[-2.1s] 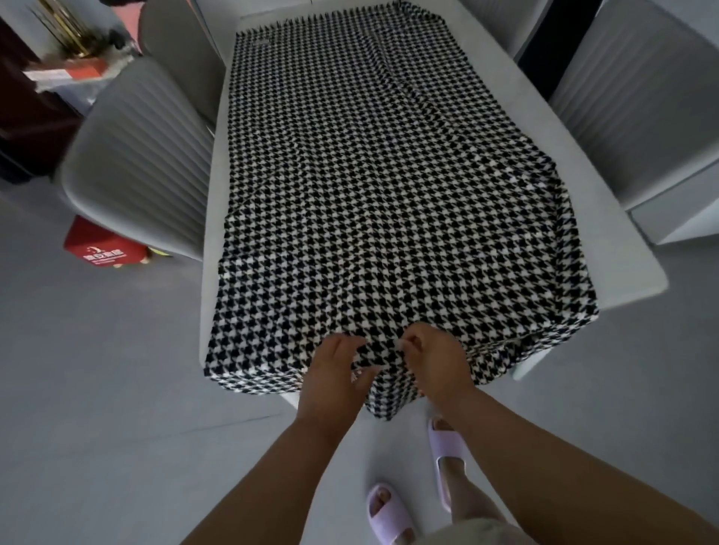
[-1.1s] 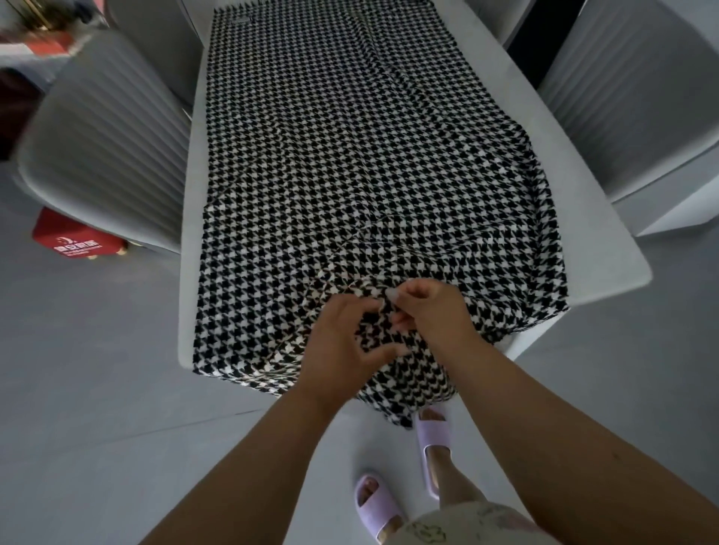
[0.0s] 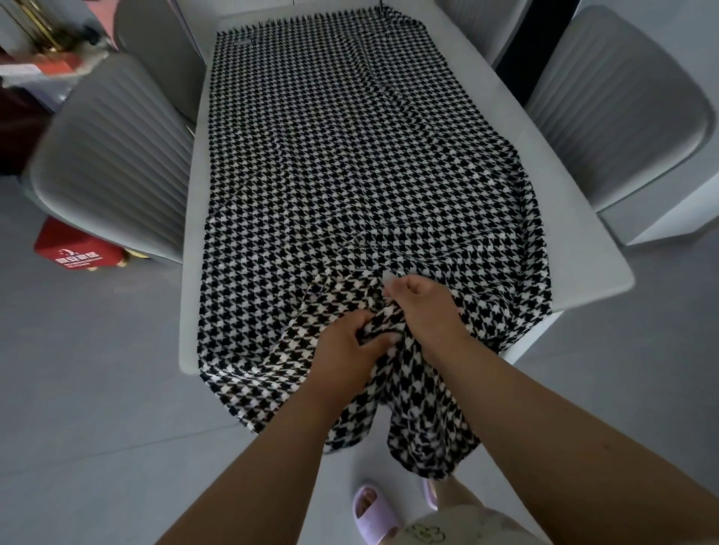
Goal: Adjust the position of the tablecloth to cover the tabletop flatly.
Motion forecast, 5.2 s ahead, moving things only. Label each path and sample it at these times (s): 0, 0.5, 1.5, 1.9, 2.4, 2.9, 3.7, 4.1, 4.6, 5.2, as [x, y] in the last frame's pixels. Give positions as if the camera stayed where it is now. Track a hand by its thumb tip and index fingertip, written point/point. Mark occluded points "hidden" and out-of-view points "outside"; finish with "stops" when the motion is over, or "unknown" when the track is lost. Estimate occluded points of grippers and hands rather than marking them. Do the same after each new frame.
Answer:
black-and-white houndstooth tablecloth: [362, 208] [364, 205] [362, 205] [361, 203] [362, 204] [361, 204] [358, 212] [358, 215] [357, 202] [339, 189]
left hand: [400, 331]/[389, 331] [369, 273]/[350, 304] [397, 315]/[396, 274] [372, 290]/[369, 289] [362, 270]/[360, 280] [362, 271]/[358, 282] [344, 347]/[357, 349] [339, 322]/[343, 318] [342, 318]/[327, 303] [443, 272]/[413, 241]
right hand: [383, 271]/[381, 298] [401, 331]/[377, 351] [406, 282]/[414, 296] [393, 246]/[406, 262] [376, 313]/[371, 297] [376, 317]/[383, 320] [394, 323]/[391, 321] [406, 315]/[410, 295] [548, 282]/[572, 274] [585, 253]/[589, 258]

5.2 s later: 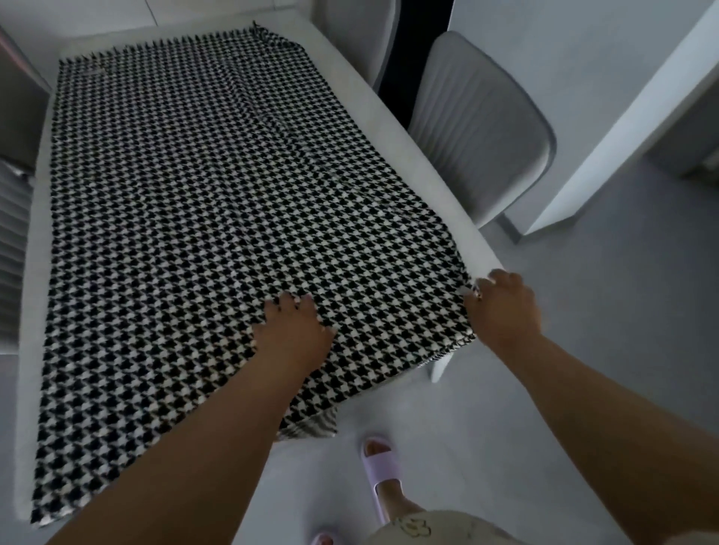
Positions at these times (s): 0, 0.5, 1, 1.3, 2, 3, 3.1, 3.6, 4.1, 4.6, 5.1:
black-and-white houndstooth tablecloth: [230, 230] [221, 225] [226, 228] [225, 227] [217, 224] [202, 217] [202, 217] [202, 217] [202, 217] [202, 217] [205, 225]
left hand: [337, 324]/[304, 292] [382, 337]/[353, 283] [384, 348]/[355, 290] [384, 349]/[356, 290] [377, 313]/[344, 281] [467, 139]/[451, 166] [487, 129]/[473, 155] [466, 74]/[445, 92] [424, 28]/[409, 44] [382, 21]/[355, 26] [334, 81]/[311, 98]
right hand: [467, 284]/[475, 284] [467, 310]/[468, 319] [514, 289]/[506, 306] [484, 310]/[492, 317] [438, 256]/[447, 249] [533, 49]/[517, 35] [557, 37]/[541, 24] outside outside outside [306, 41]/[290, 43]

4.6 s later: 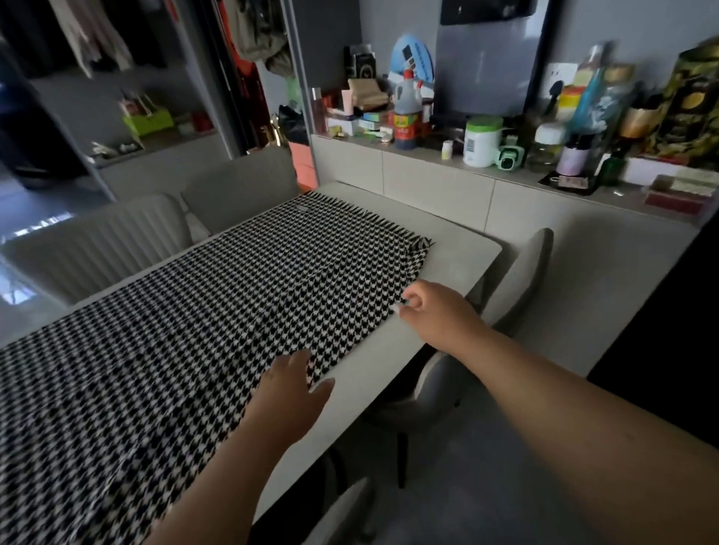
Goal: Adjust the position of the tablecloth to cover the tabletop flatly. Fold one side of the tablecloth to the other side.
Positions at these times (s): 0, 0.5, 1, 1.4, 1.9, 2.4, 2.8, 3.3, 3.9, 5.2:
black-and-white houndstooth tablecloth: [185, 343] [196, 344] [222, 353] [251, 337] [247, 345] [238, 358] [207, 360] stops
left hand: [331, 372]/[307, 345] [325, 357]/[300, 348] [356, 326]/[331, 323] [366, 308]/[344, 295] [374, 305]/[348, 287] [354, 313]/[322, 309] [338, 337]/[322, 351] [221, 441]/[197, 460] unknown
right hand: [395, 302]/[402, 291] [362, 298]/[365, 286] [385, 283]/[396, 278] [415, 261]/[431, 255] [390, 263]/[395, 250] [380, 270]/[388, 250] [321, 268]/[329, 254] [214, 352]/[213, 329] outside outside

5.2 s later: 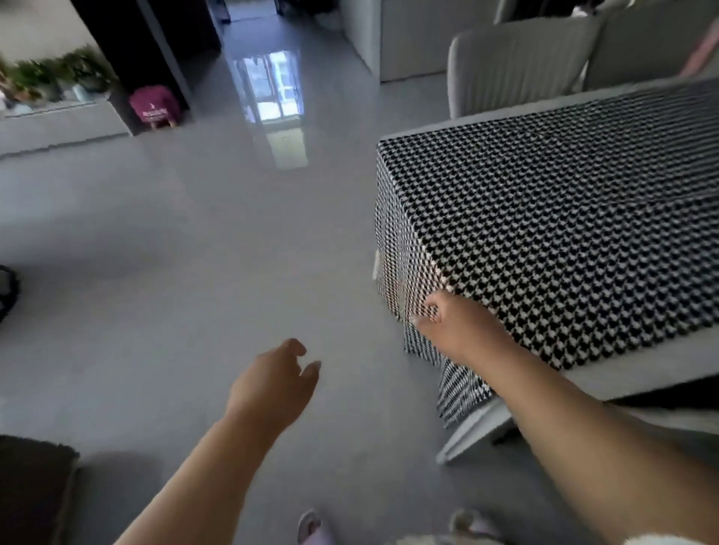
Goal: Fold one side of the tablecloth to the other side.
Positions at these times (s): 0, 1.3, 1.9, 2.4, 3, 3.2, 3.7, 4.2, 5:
black-and-white houndstooth tablecloth: [539, 230] [517, 285] [515, 240] [552, 208] [576, 191] [588, 184] [640, 191] [601, 193] [506, 168]
left hand: [315, 355]/[302, 346] [428, 394]/[426, 379] [418, 328]/[402, 294] [411, 254]/[388, 278] [418, 214]/[409, 250] [433, 251]/[409, 279] [445, 204]/[435, 230] [407, 191]/[402, 216] [340, 279]/[351, 295]
right hand: [410, 313]/[425, 301] [442, 375]/[442, 394] [428, 324]/[419, 331] [404, 293]/[401, 302] [421, 230]/[414, 254] [444, 213]/[435, 236] [450, 272]/[446, 270] [428, 297]/[427, 298] [386, 176]/[368, 176]

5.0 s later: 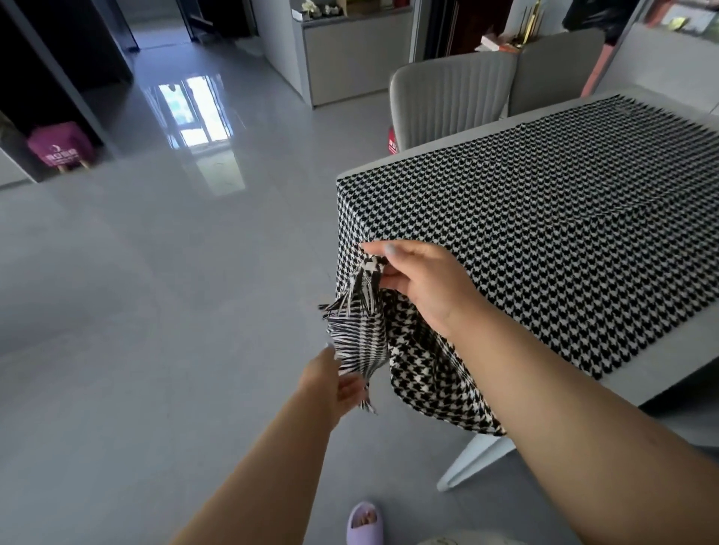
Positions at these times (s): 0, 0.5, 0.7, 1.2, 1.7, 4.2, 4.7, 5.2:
black-and-white houndstooth tablecloth: [511, 236] [514, 220] [516, 218] [523, 207] [525, 233] outside outside outside
left hand: [335, 347]/[351, 363] [338, 327]/[358, 320] [341, 328]/[353, 322] [331, 165]/[331, 157] outside/[474, 12] outside outside outside
right hand: [386, 249]/[364, 248] [418, 234]/[396, 229] [448, 228]/[429, 223] [554, 211]/[532, 201] outside unknown

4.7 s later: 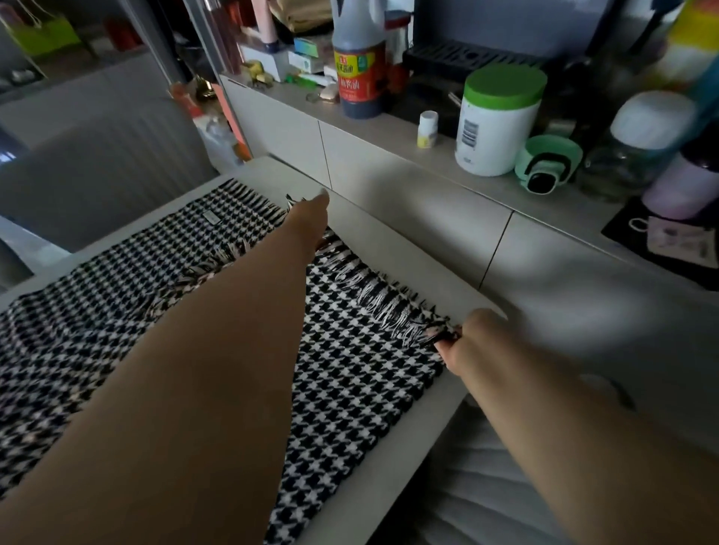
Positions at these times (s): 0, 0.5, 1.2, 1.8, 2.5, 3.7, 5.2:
black-and-white houndstooth tablecloth: [309, 354] [183, 354] [162, 427] [74, 510] outside outside outside
left hand: [326, 195]/[323, 207] [318, 255]/[314, 253] outside outside outside outside outside

